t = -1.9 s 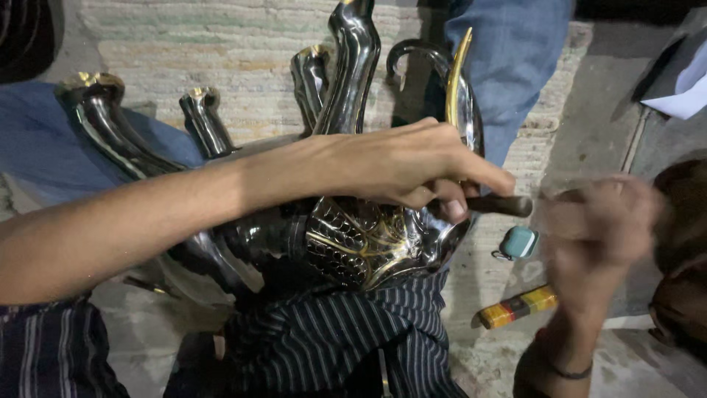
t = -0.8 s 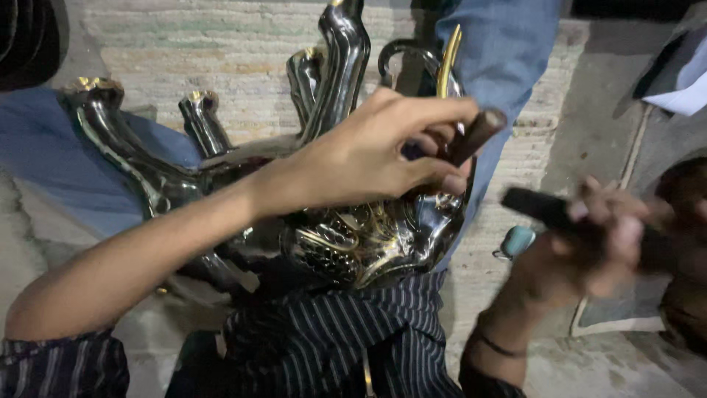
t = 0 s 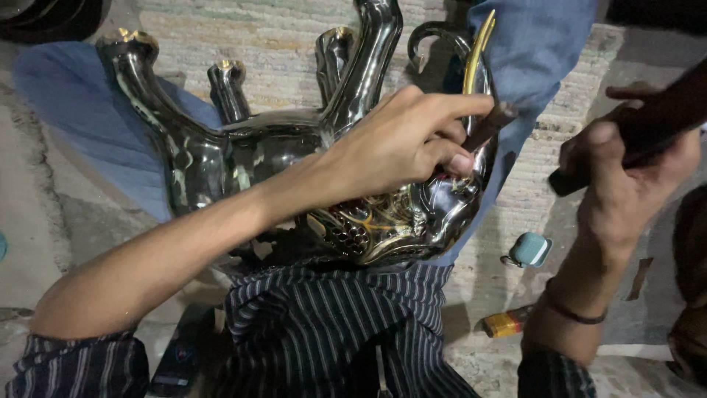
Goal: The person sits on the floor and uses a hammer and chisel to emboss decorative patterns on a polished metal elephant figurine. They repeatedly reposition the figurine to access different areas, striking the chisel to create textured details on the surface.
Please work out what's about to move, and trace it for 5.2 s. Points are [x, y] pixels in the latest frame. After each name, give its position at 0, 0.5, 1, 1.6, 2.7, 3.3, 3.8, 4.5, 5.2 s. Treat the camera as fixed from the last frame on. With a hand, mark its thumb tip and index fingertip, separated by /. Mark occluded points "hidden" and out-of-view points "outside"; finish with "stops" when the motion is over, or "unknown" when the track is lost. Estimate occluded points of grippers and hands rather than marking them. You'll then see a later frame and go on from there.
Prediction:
brown-handled chisel: [477, 137] [476, 147] [476, 152] [452, 146] [442, 149] [440, 151] [436, 164] stops
flat wooden mallet stick: [646, 124] [657, 93] [569, 131] [609, 72] [526, 74] [594, 40] [592, 38] [594, 54] [508, 85]
left hand: [469, 152]/[494, 99] [465, 165]/[488, 112] [462, 166]/[488, 121] [454, 169]/[452, 142] [449, 166]/[439, 137] [444, 172]/[434, 166] [449, 180]/[436, 168] [446, 175]/[437, 149] [452, 177]/[435, 149]
right hand: [590, 125]/[620, 102] [592, 123]/[646, 91] [597, 151]/[650, 98] [559, 126]/[568, 76] [567, 99]/[519, 53] [552, 75]/[515, 30] [565, 61]/[552, 53] [541, 67]/[528, 60] [547, 123]/[512, 65]

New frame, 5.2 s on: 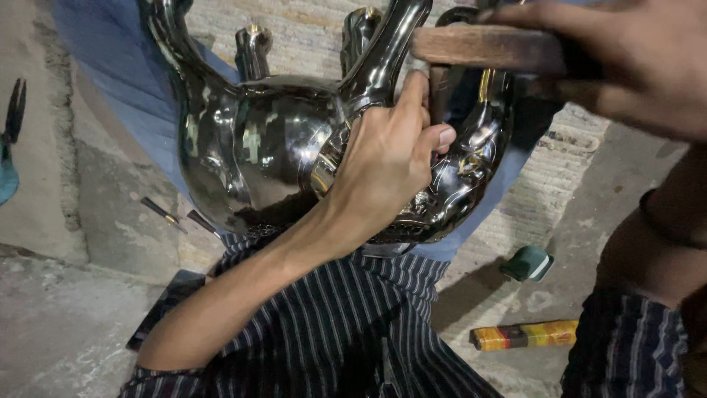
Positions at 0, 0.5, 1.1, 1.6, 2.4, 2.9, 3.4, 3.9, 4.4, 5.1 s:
brown-handled chisel: [437, 104] [446, 99] [485, 91] [494, 78] [466, 76] [462, 76] [476, 86] [492, 104] [501, 138] [484, 155]
flat wooden mallet stick: [519, 51] [570, 15] [653, 74] [645, 8] [570, 27] [605, 6] [663, 25] [654, 88] [666, 138] [616, 231]
left hand: [448, 124]/[434, 91] [450, 123]/[441, 109] [485, 105]/[505, 64] [489, 94]/[510, 47] [470, 96]/[469, 38] [471, 98]/[464, 40] [472, 105]/[487, 63] [478, 109]/[502, 91] [474, 144]/[518, 126] [479, 150]/[516, 162]
right hand: [557, 95]/[525, 29] [538, 49]/[518, 0] [652, 54]/outside [582, 35]/outside [578, 74]/outside [579, 36]/outside [596, 72]/[593, 8] [590, 126]/[608, 79] [575, 135]/[665, 89] [570, 211]/[626, 198]

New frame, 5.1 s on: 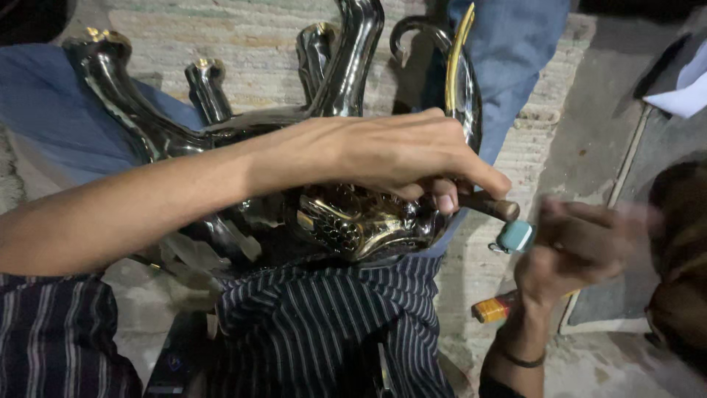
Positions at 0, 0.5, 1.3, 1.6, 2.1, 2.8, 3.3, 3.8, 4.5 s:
brown-handled chisel: [477, 202] [473, 131] [459, 150] [460, 148] [448, 149] [448, 155] [432, 152] [439, 149] [460, 146]
flat wooden mallet stick: [597, 234] [610, 219] [618, 65] [516, 89] [563, 69] [541, 54] [527, 45] [496, 79] [601, 70]
left hand: [472, 201]/[506, 205] [476, 148]/[504, 109] [450, 159]/[467, 119] [449, 160]/[461, 128] [454, 164]/[450, 139] [468, 174]/[453, 153] [441, 163]/[432, 166] [449, 168]/[438, 151] [447, 160]/[462, 131]
right hand: [555, 219]/[600, 204] [624, 206]/[646, 197] [569, 85]/[600, 50] [529, 115]/[542, 81] [550, 96]/[545, 68] [518, 83]/[531, 43] [501, 70]/[507, 44] [518, 110]/[481, 60] [544, 124]/[557, 70]

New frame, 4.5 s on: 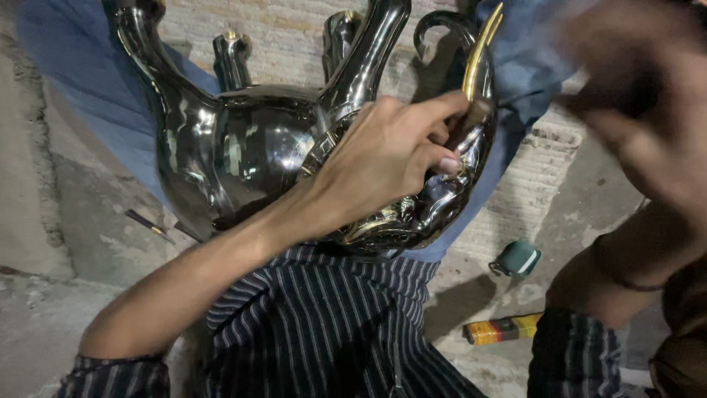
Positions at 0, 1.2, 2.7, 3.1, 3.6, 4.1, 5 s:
polished metal elephant figurine: [303, 157] [303, 157] [315, 160] [272, 172] [282, 172] [296, 175] [254, 198]
brown-handled chisel: [462, 130] [468, 192] [60, 170] [20, 169] [46, 149] [68, 140] [0, 48]
flat wooden mallet stick: [619, 66] [642, 240] hidden hidden hidden hidden hidden
left hand: [447, 144]/[466, 116] [461, 194]/[480, 199] [100, 177]/[64, 163] [53, 167]/[19, 160] [56, 149]/[22, 132] [77, 142]/[54, 125] outside
right hand: [553, 121]/[572, 63] [604, 223]/[698, 213] [450, 188]/[476, 167] [416, 215]/[443, 195] [458, 171]/[515, 136] [480, 138]/[517, 82] [355, 317]/[404, 255]

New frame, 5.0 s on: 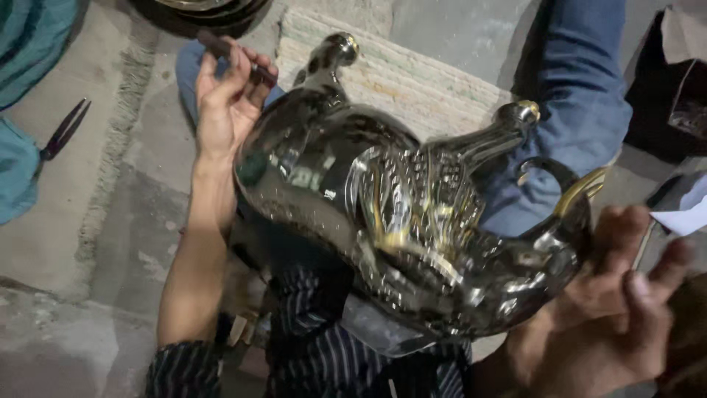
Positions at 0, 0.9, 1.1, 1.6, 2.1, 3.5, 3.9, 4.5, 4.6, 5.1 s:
polished metal elephant figurine: [392, 216] [395, 157] [417, 153] [469, 125] [509, 149] [548, 33] outside outside outside [418, 70]
brown-handled chisel: [237, 60] [320, 229] [364, 321] [448, 222] [526, 193] hidden hidden [299, 29] [290, 37] [235, 80]
left hand: [240, 55]/[231, 37] [302, 263]/[274, 274] [411, 289]/[355, 312] [492, 170]/[460, 174] [600, 161]/[576, 136] unknown
right hand: [631, 286]/[673, 239] [596, 151]/[643, 40] [579, 160]/[621, 28] [562, 181]/[649, 65] [520, 220]/[585, 166] [542, 121]/outside [567, 47]/outside [542, 21]/outside [525, 69]/outside [431, 195]/outside

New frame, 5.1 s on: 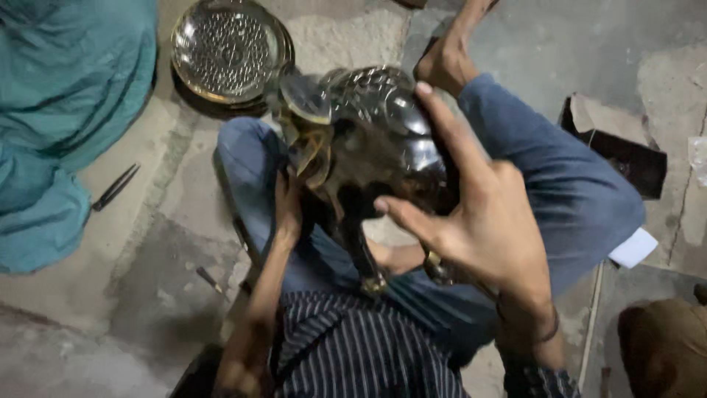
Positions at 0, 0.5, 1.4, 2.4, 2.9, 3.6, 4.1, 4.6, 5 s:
polished metal elephant figurine: [365, 149] [326, 187] [412, 140] [432, 199] [444, 202] [453, 205] [433, 219] [400, 218] [396, 204]
brown-handled chisel: [264, 152] [217, 188] [309, 142] [340, 143] [344, 138] [389, 84] [375, 98] [352, 107] [357, 104]
left hand: [293, 156]/[283, 145] [226, 169]/[231, 174] [333, 139]/[309, 110] [365, 138]/[347, 131] [384, 142]/[368, 99] [417, 63]/[422, 76] [398, 88]/[397, 103] [377, 95]/[378, 111] [384, 97]/[380, 111]
right hand: [376, 205]/[421, 77] [354, 236]/[416, 118] [466, 172]/[515, 104] [460, 272]/[547, 214] [444, 277]/[519, 217] [453, 282]/[528, 224] [426, 304]/[502, 250] [476, 184]/[466, 164] [456, 178]/[454, 160]

